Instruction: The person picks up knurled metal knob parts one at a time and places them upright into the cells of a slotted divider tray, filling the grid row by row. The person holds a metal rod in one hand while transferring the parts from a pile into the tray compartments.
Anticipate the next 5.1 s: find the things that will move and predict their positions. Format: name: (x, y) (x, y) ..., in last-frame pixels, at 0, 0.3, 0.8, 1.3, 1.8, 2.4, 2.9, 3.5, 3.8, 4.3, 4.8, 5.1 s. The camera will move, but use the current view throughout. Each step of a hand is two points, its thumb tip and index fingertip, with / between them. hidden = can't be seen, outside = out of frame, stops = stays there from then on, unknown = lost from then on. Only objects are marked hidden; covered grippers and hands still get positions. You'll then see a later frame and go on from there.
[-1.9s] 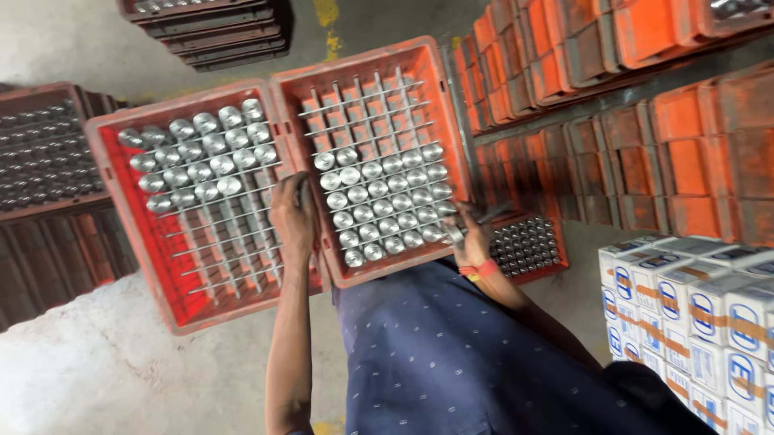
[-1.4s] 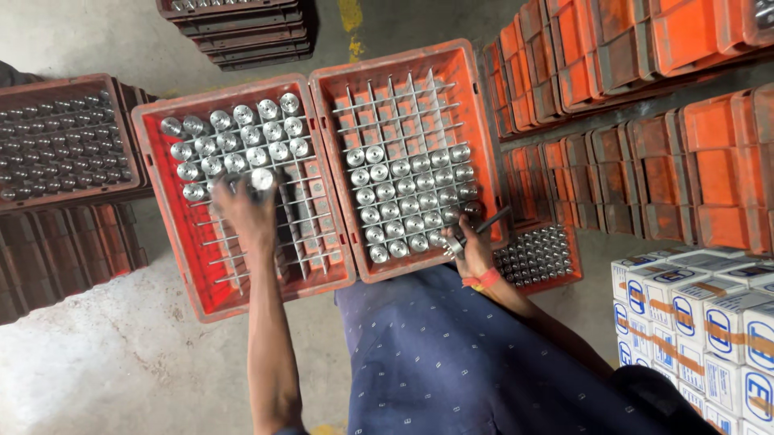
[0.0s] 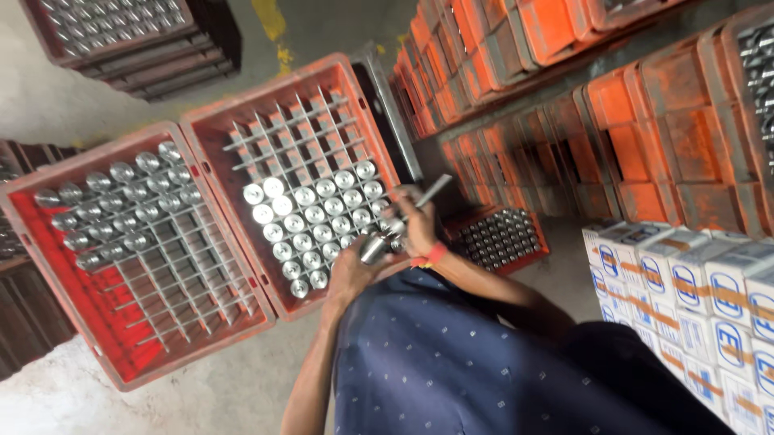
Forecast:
metal rod tool with cylindrical head: (418, 203) (454, 193) (448, 221) (420, 222) (392, 209) (445, 187) (438, 219) (430, 220) (427, 220) (439, 220) (426, 225) (423, 226)
cylindrical metal knob: (374, 249) (295, 179) (295, 172) stops
cylindrical metal knob: (135, 242) (135, 242) (137, 237) (112, 274) (364, 248) (336, 204) (326, 164) (326, 158) (320, 163) stops
cylindrical metal knob: (112, 251) (112, 251) (112, 251) (112, 251) (112, 251) (112, 251) (112, 251) (112, 251) (112, 251) (112, 251) (121, 241) (114, 285)
left hand: (387, 254)/(368, 233) (297, 200)/(287, 171) (166, 226)/(132, 220) (150, 276)/(133, 256) (377, 254)/(370, 240) (354, 212)/(332, 196) (307, 196)/(298, 177) (336, 165)/(327, 140) (332, 172)/(327, 152) (275, 201)/(263, 189) (154, 226)/(115, 232) (155, 279)/(138, 258)
right hand: (399, 192)/(394, 191) (440, 173)/(434, 173) (430, 203)/(426, 200) (401, 210)/(399, 202) (374, 198)/(370, 199) (431, 171)/(424, 171) (418, 199)/(415, 199) (411, 203)/(405, 200) (408, 202)/(403, 201) (420, 206)/(416, 201) (408, 208)/(408, 206) (404, 212)/(398, 207)

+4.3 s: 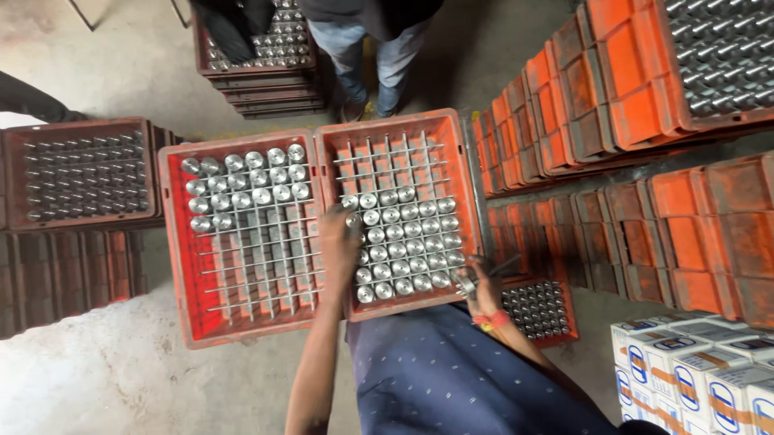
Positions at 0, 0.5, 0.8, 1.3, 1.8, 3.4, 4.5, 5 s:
metal rod tool with cylindrical head: (489, 273) (476, 274) (472, 275) (461, 250) (497, 241) (464, 261) (466, 269) (474, 272)
cylindrical metal knob: (223, 221) (227, 220) (228, 251) (430, 277) (428, 257) (425, 192) stops
left hand: (355, 220)/(350, 207) (246, 217)/(216, 213) (247, 258)/(238, 237) (435, 285)/(427, 273) (435, 266)/(416, 246) (311, 234)/(290, 234) (318, 243)/(312, 246) (266, 234)/(242, 229)
right hand: (474, 256)/(470, 251) (462, 256)/(462, 254) (457, 258)/(452, 253) (446, 236)/(443, 238) (487, 220)/(483, 220) (440, 249)/(434, 251) (452, 250)/(448, 249) (465, 259)/(459, 259)

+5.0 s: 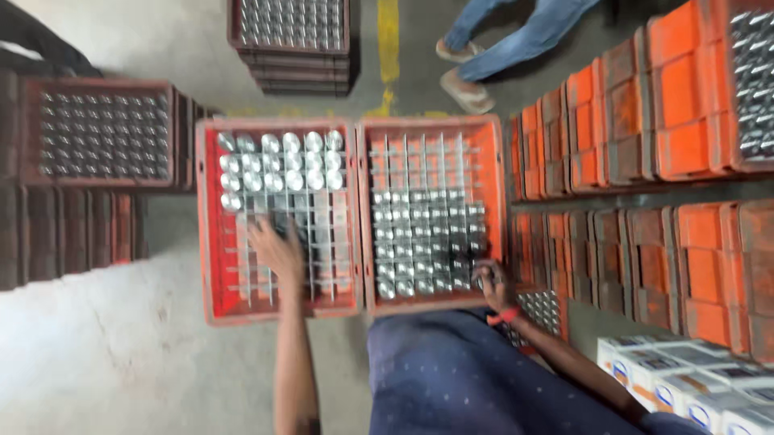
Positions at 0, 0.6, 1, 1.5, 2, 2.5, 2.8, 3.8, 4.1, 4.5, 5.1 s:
metal rod tool with cylindrical head: (489, 277) (490, 281) (459, 246) (466, 253) (514, 247) (494, 261) (486, 266) (467, 264) (464, 270) (499, 244) (487, 265)
cylindrical metal knob: (230, 202) (223, 220) (401, 266) (443, 284) (471, 198) stops
cylindrical metal knob: (334, 180) (334, 180) (334, 180) (334, 180) (334, 180) (334, 180) (335, 182) (437, 287) (442, 288) (389, 204) (379, 183)
left hand: (290, 217)/(266, 210) (239, 220)/(207, 214) (410, 268)/(398, 263) (446, 297)/(430, 277) (448, 218)/(449, 204) (327, 193)/(302, 175) (329, 186)/(306, 175) (434, 304)/(426, 286) (442, 306)/(436, 285) (389, 222)/(371, 201) (310, 191)/(291, 177)
right hand: (481, 262)/(475, 262) (480, 260)/(473, 259) (448, 233)/(439, 238) (456, 240)/(448, 246) (509, 229)/(499, 227) (481, 252)/(467, 267) (467, 256)/(453, 268) (445, 258)/(430, 272) (438, 267)/(425, 282) (481, 232)/(464, 242) (471, 254)/(456, 264)

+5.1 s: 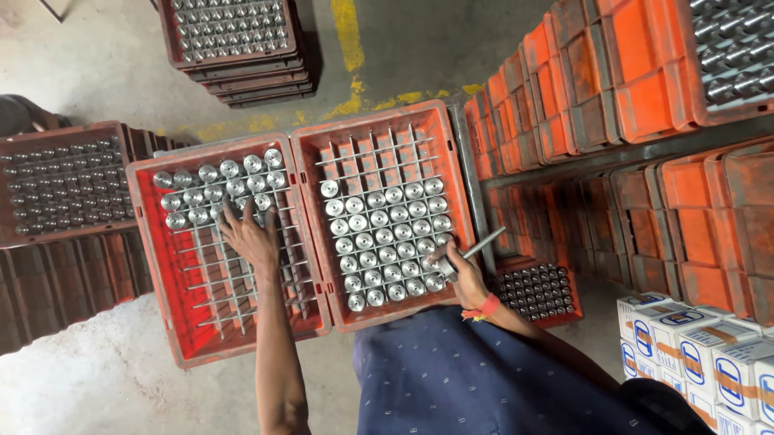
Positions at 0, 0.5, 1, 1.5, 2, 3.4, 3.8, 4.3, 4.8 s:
metal rod tool with cylindrical head: (469, 251) (456, 255) (438, 254) (476, 221) (471, 245) (445, 260) (445, 266) (480, 228) (473, 249)
cylindrical metal knob: (262, 202) (268, 253) (410, 286) (358, 231) (324, 170) stops
cylindrical metal knob: (242, 209) (242, 209) (242, 209) (242, 209) (242, 209) (408, 291) (415, 286) (335, 186) (318, 149)
left hand: (273, 206)/(250, 195) (306, 244)/(292, 241) (420, 296)/(408, 270) (371, 242)/(348, 224) (300, 203)/(296, 187) (416, 295)/(406, 277) (422, 295)/(415, 274) (343, 202)/(325, 181) (293, 208)/(284, 196)
right hand: (451, 243)/(437, 255) (436, 251)/(424, 259) (412, 254)/(400, 266) (456, 211)/(443, 224) (453, 237)/(442, 244) (421, 255)/(408, 275) (419, 260)/(408, 276) (461, 216)/(445, 229) (455, 241)/(441, 254)

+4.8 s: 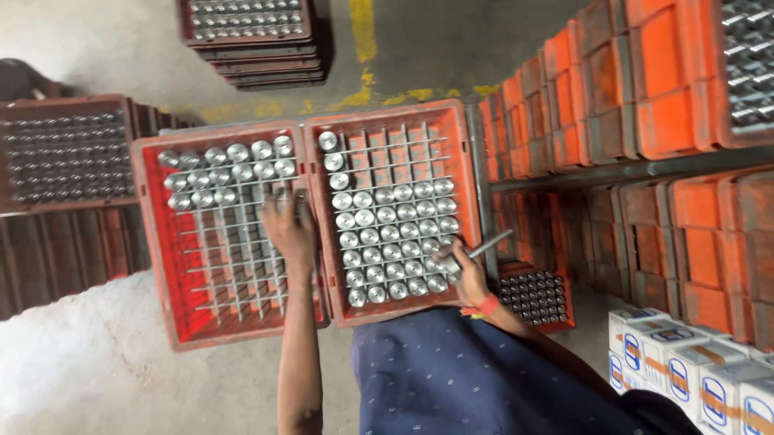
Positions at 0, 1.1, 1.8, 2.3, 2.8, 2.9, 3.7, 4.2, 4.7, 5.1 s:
metal rod tool with cylindrical head: (475, 251) (450, 219) (488, 217) (477, 248) (470, 258) (475, 261) (456, 267) (491, 238) (491, 257) (483, 249)
cylindrical metal knob: (225, 196) (418, 257) (384, 228) (361, 178) stops
cylindrical metal knob: (284, 168) (284, 168) (284, 168) (284, 168) (287, 167) (274, 174) (425, 294) (362, 174) (359, 158) (359, 158)
left hand: (298, 197)/(291, 184) (426, 261)/(418, 246) (395, 237)/(377, 218) (339, 186)/(336, 175) (297, 171)/(271, 157) (286, 182)/(261, 172) (429, 305)/(423, 286) (362, 195)/(357, 170) (293, 163)/(278, 147) (298, 135)/(269, 114)
right hand: (458, 243)/(443, 255) (431, 213)/(420, 226) (466, 207)/(452, 212) (460, 235)/(448, 243) (452, 251)/(439, 262) (457, 254)/(443, 262) (425, 264)/(415, 282) (472, 226)/(459, 236) (472, 245)/(460, 254) (464, 240)/(453, 245)

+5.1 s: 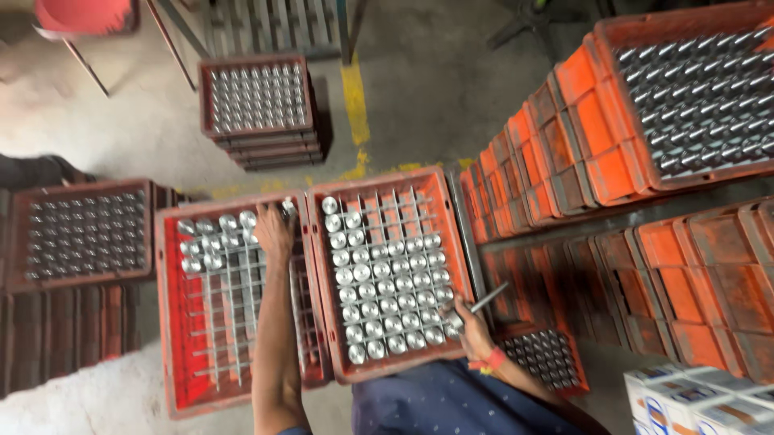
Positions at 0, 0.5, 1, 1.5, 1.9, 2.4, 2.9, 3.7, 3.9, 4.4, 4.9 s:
metal rod tool with cylindrical head: (478, 306) (463, 286) (442, 299) (480, 278) (476, 308) (498, 304) (473, 318) (465, 298) (507, 287) (507, 316) (512, 327)
cylindrical metal knob: (288, 209) (298, 262) (416, 328) (369, 273) (349, 207) stops
cylindrical metal knob: (269, 234) (269, 234) (269, 234) (269, 234) (269, 234) (272, 237) (296, 304) (415, 336) (376, 262) (375, 240) (375, 240)
cylindrical metal knob: (269, 218) (269, 218) (269, 218) (269, 218) (269, 218) (269, 218) (269, 218) (269, 218) (269, 218) (269, 218) (258, 242)
left hand: (300, 207)/(274, 190) (329, 245)/(317, 231) (422, 338)/(414, 301) (380, 283)/(363, 270) (341, 241)/(339, 223) (283, 237)/(259, 226) (333, 301)/(321, 300) (428, 346)/(408, 321) (385, 279)/(369, 256) (287, 238)/(273, 227) (275, 248)/(246, 241)
right hand: (458, 298)/(448, 305) (429, 253)/(420, 257) (422, 294)/(415, 303) (459, 265)/(449, 275) (459, 297)/(449, 302) (478, 294)/(467, 303) (452, 313)/(444, 318) (447, 291)/(439, 303) (487, 275)/(474, 286) (485, 306)/(474, 315) (487, 315)/(476, 325)

